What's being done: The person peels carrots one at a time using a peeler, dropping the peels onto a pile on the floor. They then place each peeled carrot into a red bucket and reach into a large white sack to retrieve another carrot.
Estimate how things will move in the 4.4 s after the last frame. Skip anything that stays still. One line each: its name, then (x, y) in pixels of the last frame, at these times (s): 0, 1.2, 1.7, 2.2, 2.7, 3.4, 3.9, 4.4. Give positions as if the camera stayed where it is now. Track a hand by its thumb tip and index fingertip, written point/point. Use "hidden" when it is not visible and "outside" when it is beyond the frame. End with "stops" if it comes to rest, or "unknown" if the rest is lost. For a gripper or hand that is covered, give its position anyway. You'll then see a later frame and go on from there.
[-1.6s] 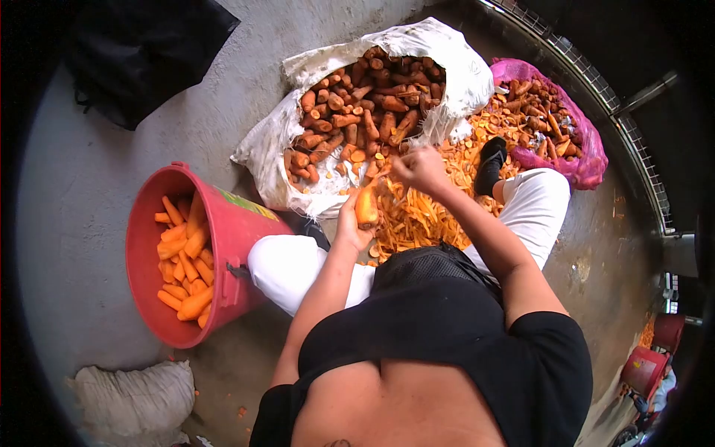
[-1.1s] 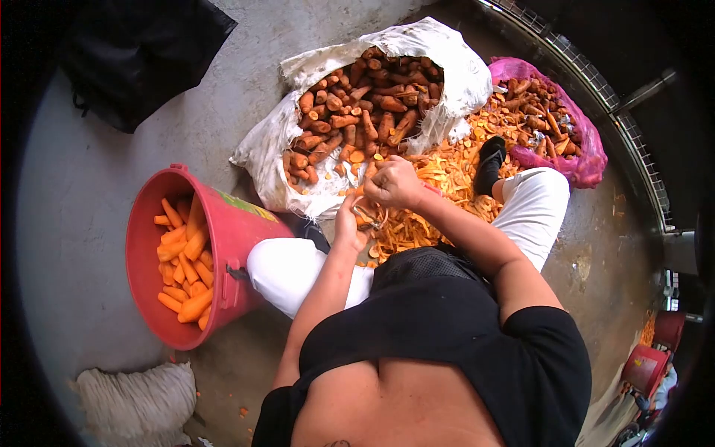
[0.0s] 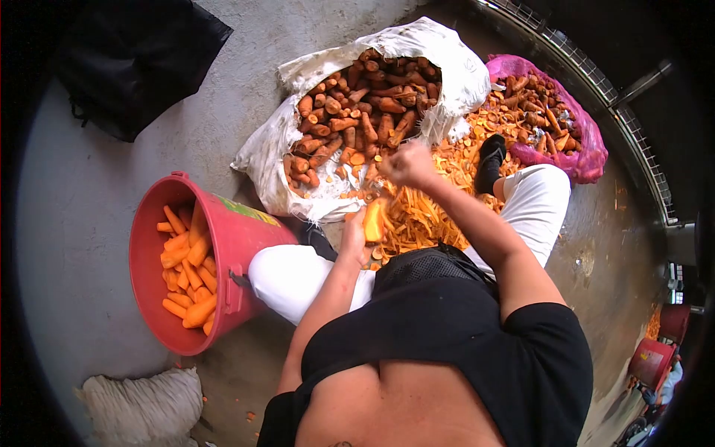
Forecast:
large carrot: (373, 221) (371, 217) (368, 205) (366, 215) (370, 211) (370, 220) (370, 210) (378, 215)
Y-shaped peeler: (380, 186) (378, 194) (390, 175) (374, 220) (405, 163) (376, 198) (385, 204) (391, 172)
right hand: (385, 159)/(400, 173) (381, 164)/(396, 177) (397, 155)/(405, 173) (369, 192)/(380, 196) (414, 137)/(422, 155) (379, 170)/(391, 180) (384, 172)/(394, 182) (396, 151)/(410, 165)

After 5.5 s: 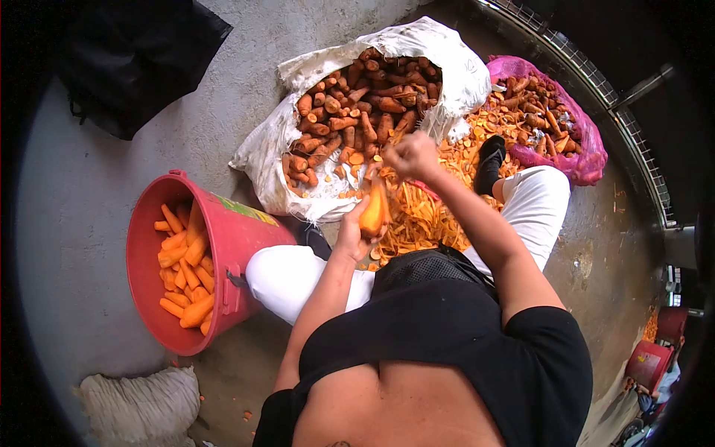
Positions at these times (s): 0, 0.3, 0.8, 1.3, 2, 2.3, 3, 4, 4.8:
large carrot: (372, 211) (374, 205) (366, 206) (370, 211) (369, 118) (368, 121) (381, 138) (372, 151) (379, 152)
Y-shaped peeler: (382, 181) (400, 159) (378, 215) (398, 143) (391, 129) (391, 114) (411, 75) (384, 136) (384, 135)
left hand: (364, 195)/(382, 205) (364, 193)/(384, 196) (358, 194)/(375, 195) (360, 195)/(386, 195) (363, 107)/(379, 108) (360, 107)/(375, 108) (366, 121)/(390, 129) (361, 117)/(383, 120) (365, 130)/(386, 135)
right hand: (387, 150)/(400, 165) (404, 133)/(415, 156) (377, 188)/(390, 194) (404, 118)/(416, 137) (390, 97)/(408, 108) (392, 81)/(409, 94) (420, 41)/(424, 59) (383, 96)/(399, 110) (385, 104)/(405, 113)

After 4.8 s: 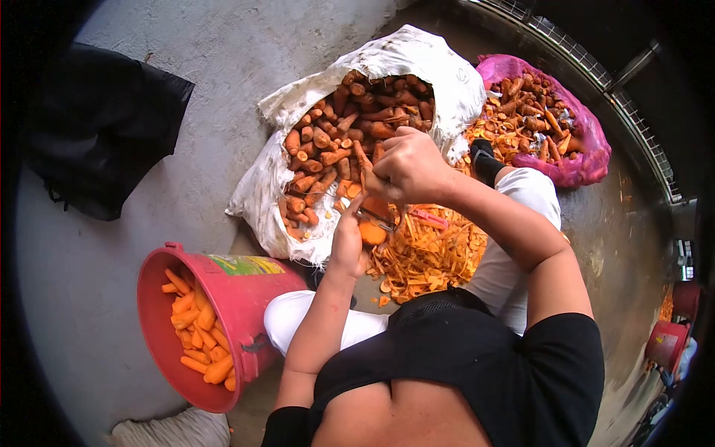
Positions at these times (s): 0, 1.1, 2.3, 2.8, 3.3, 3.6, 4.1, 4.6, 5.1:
large carrot: (374, 223) (357, 205) (377, 217) (368, 207) (383, 224) (375, 215) (371, 228) (383, 236) (367, 228)
Y-shaped peeler: (378, 210) (373, 226) (387, 166) (382, 207) (395, 162) (399, 141) (389, 201) (401, 143) (378, 201)
left hand: (356, 199)/(380, 201) (346, 193)/(364, 187) (376, 197)/(378, 192) (349, 187)/(373, 182) (368, 203)/(401, 198) (354, 194)/(390, 191) (354, 199)/(382, 200) (366, 207)/(402, 200) (351, 199)/(377, 204)
right hand: (374, 171)/(398, 179) (368, 190)/(393, 196) (386, 129)/(400, 145) (376, 170)/(393, 178) (391, 126)/(405, 136) (399, 111)/(411, 129) (380, 165)/(392, 171) (401, 103)/(408, 112) (371, 163)/(386, 170)

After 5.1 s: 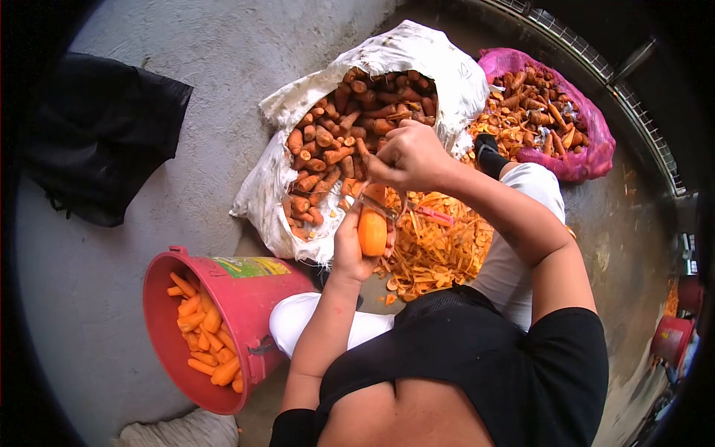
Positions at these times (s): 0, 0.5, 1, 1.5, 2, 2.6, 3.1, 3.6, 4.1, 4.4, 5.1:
large carrot: (372, 228) (381, 225) (360, 214) (363, 214) (370, 216) (378, 227) (371, 211) (369, 209) (370, 208) (361, 213) (354, 199)
Y-shaped peeler: (382, 200) (417, 123) (381, 189) (379, 224) (388, 148) (382, 202) (390, 173) (405, 198) (387, 174) (397, 143) (445, 241)
left hand: (354, 199)/(382, 203) (360, 198)/(395, 193) (342, 192)/(369, 186) (351, 194)/(370, 189) (350, 197)/(382, 193) (360, 200)/(386, 200) (349, 197)/(379, 191) (338, 189)/(373, 184) (349, 191)/(377, 189) (352, 193)/(365, 191) (344, 185)/(348, 185)
right hand: (374, 162)/(389, 168) (416, 90)/(432, 104) (373, 149)/(383, 157) (368, 184)/(390, 190) (387, 109)/(399, 128) (378, 158)/(394, 169) (383, 135)/(396, 151) (374, 184)/(403, 177) (374, 142)/(393, 147) (391, 111)/(402, 132) (439, 234)/(440, 217)

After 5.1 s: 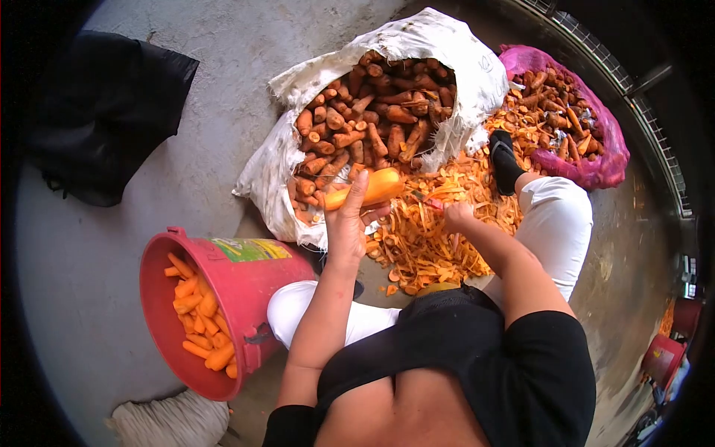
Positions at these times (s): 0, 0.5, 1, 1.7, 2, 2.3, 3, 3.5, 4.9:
large carrot: (366, 190) (368, 187) (363, 174) (378, 189) (364, 184) (344, 176) (344, 175) (344, 177) (352, 186)
Y-shaped peeler: (452, 237) (442, 233) (456, 223) (423, 234) (417, 240) (413, 261) (412, 265) (406, 261) (415, 259)
red-handled knife: (432, 203) (437, 206) (439, 177) (410, 175) (390, 171) (378, 188) (376, 193) (375, 191) (380, 197)
left hand: (356, 174)/(360, 174) (348, 179)/(366, 181) (330, 180)/(369, 176) (380, 209)/(386, 181) (370, 195)/(351, 181) (354, 185)/(339, 168) (346, 182)/(333, 175) (341, 185)/(330, 179) (348, 198)/(342, 187)
right hand: (447, 229)/(450, 211) (443, 226)/(447, 213) (439, 212)/(452, 211) (396, 198)/(391, 185) (398, 188)/(404, 180) (389, 212)/(399, 207) (388, 211)/(394, 213) (386, 206)/(391, 210) (391, 210)/(402, 211)

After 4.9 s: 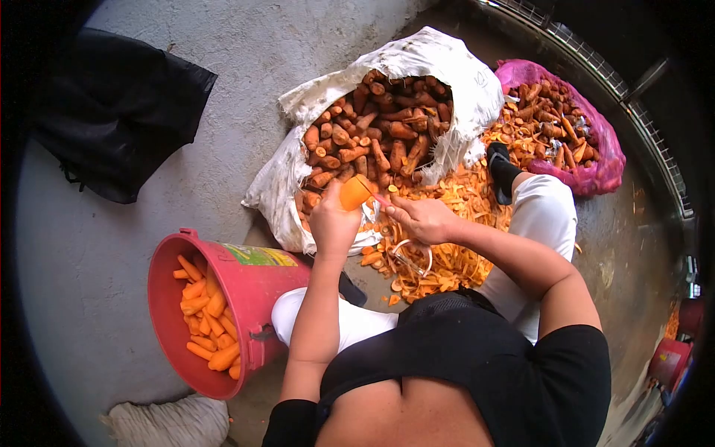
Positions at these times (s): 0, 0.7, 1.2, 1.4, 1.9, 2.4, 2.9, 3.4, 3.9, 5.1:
large carrot: (355, 192) (328, 209) (349, 212) (365, 202) (361, 195) (207, 220) (188, 341) hidden hidden (342, 203)
Y-shaped peeler: (412, 257) (426, 198) (414, 211) (414, 210) (415, 211) (424, 203) (417, 202) (422, 196) (412, 205) (410, 247)
red-handled knife: (380, 199) (416, 180) (397, 176) (398, 176) (401, 179) (408, 191) (403, 192) (409, 188) (399, 185) (375, 193)
left hand: (351, 202)/(345, 191) (312, 201)/(345, 199) (316, 189)/(364, 206) (342, 186)/(367, 181) (357, 190)/(350, 168) (192, 237)/(193, 204) (156, 277)/(138, 253) (136, 260)/(137, 250) (194, 293)/(185, 309) (313, 191)/(343, 196)
right hand: (390, 211)/(400, 214) (420, 170)/(412, 187) (403, 178)/(396, 197) (403, 178)/(398, 198) (406, 176)/(398, 194) (408, 177)/(406, 193) (399, 175)/(399, 191) (406, 172)/(406, 190) (399, 174)/(402, 193) (387, 206)/(396, 200)

